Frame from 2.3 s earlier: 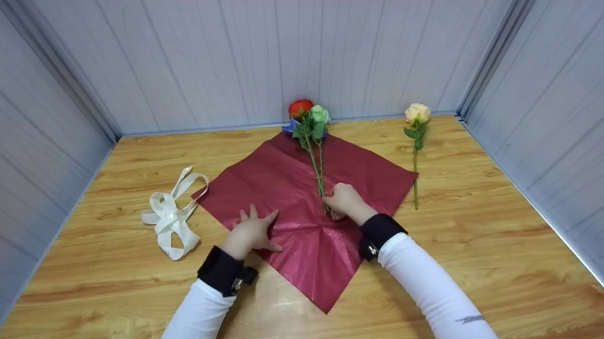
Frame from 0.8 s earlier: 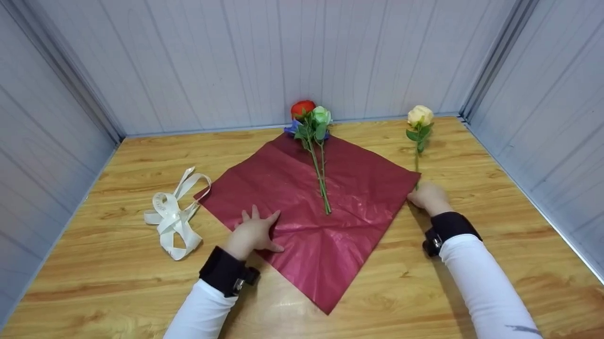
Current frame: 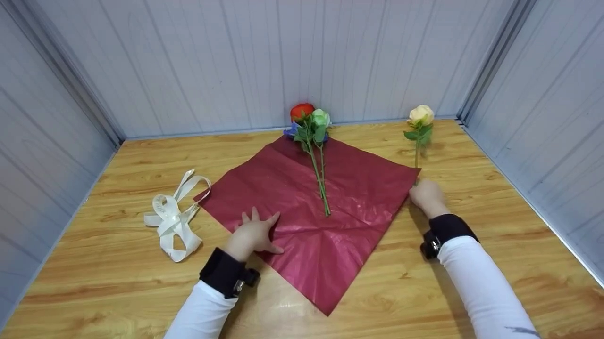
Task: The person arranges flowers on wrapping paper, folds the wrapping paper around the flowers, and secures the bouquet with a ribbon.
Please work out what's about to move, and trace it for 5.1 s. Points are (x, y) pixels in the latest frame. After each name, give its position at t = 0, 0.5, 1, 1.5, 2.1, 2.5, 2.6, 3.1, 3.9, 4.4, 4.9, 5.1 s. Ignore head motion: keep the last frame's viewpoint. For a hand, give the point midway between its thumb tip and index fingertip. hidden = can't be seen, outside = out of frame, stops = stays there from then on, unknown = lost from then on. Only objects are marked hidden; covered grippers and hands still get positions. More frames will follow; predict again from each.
cream rose with green stem: (419, 139) (418, 90) (353, 71) (325, 119) (319, 133) stops
right hand: (413, 190) (403, 162) (352, 157) (334, 182) (328, 197) (329, 201) (329, 201) (329, 201) (328, 198) (339, 200) (356, 208) (356, 210)

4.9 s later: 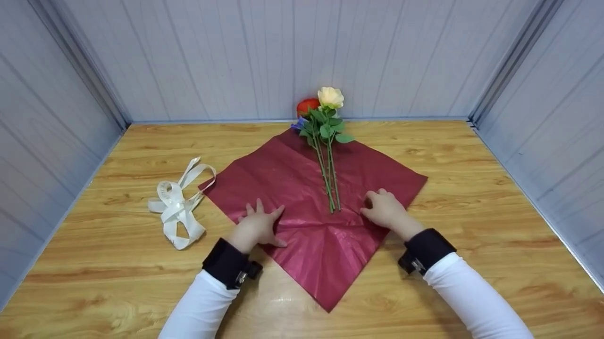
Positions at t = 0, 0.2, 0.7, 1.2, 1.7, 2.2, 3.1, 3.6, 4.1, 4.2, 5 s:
burgundy wrapping paper: (315, 202) (315, 202) (315, 202) (315, 202) (316, 199) (316, 191) stops
right hand: (361, 205) (361, 208) (369, 214) (372, 230) (371, 224) (376, 223) (378, 212) (363, 210) (311, 233) (315, 234) (378, 228)

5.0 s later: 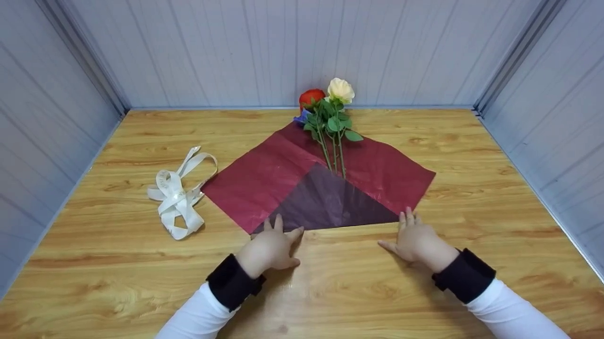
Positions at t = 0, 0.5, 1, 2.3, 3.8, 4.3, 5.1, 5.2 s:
burgundy wrapping paper: (319, 184) (320, 183) (320, 183) (319, 180) (337, 170) (345, 170) (352, 171) (352, 170)
left hand: (298, 244) (297, 239) (236, 199) (212, 170) (294, 153) (319, 154) (332, 203) (335, 205)
right hand: (387, 227) (374, 202) (333, 205) (331, 208) (347, 212) (334, 215) (339, 219) (340, 219)

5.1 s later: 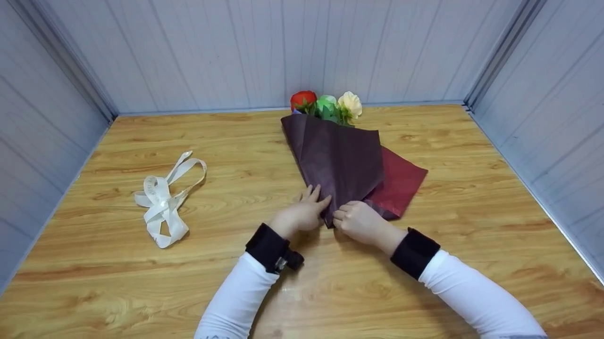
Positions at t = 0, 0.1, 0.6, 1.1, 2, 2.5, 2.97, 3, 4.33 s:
cream rose with green stem: (348, 113) (348, 113) (348, 113) (348, 113) (339, 125) stops
burgundy wrapping paper: (344, 170) (345, 170) (345, 171) (344, 177) (341, 187) stops
bunch of red, green and blue flowers: (312, 107) (312, 107) (312, 107) (312, 107) (302, 122) stops
left hand: (325, 204) (329, 206) (339, 211) (339, 226) (334, 233) (325, 205) (307, 179) (306, 178) (282, 159)
right hand: (333, 220) (334, 219) (341, 204) (348, 203) (328, 205) (326, 209) (323, 214) (323, 214) (318, 218)

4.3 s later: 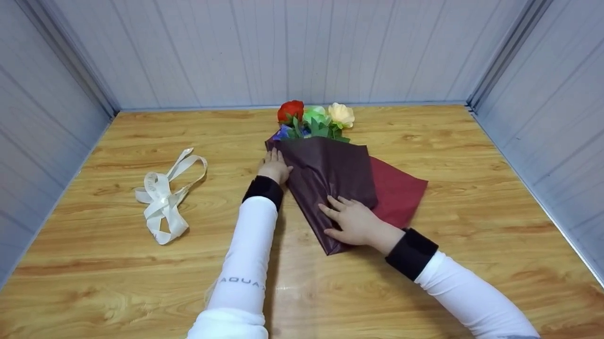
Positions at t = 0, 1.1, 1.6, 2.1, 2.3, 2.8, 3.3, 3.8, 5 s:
left hand: (283, 158) (319, 179) (329, 170) unknown
right hand: (318, 217) (319, 218) (319, 219) (319, 219) (319, 219) (330, 207) (332, 200) (377, 177) (380, 141)

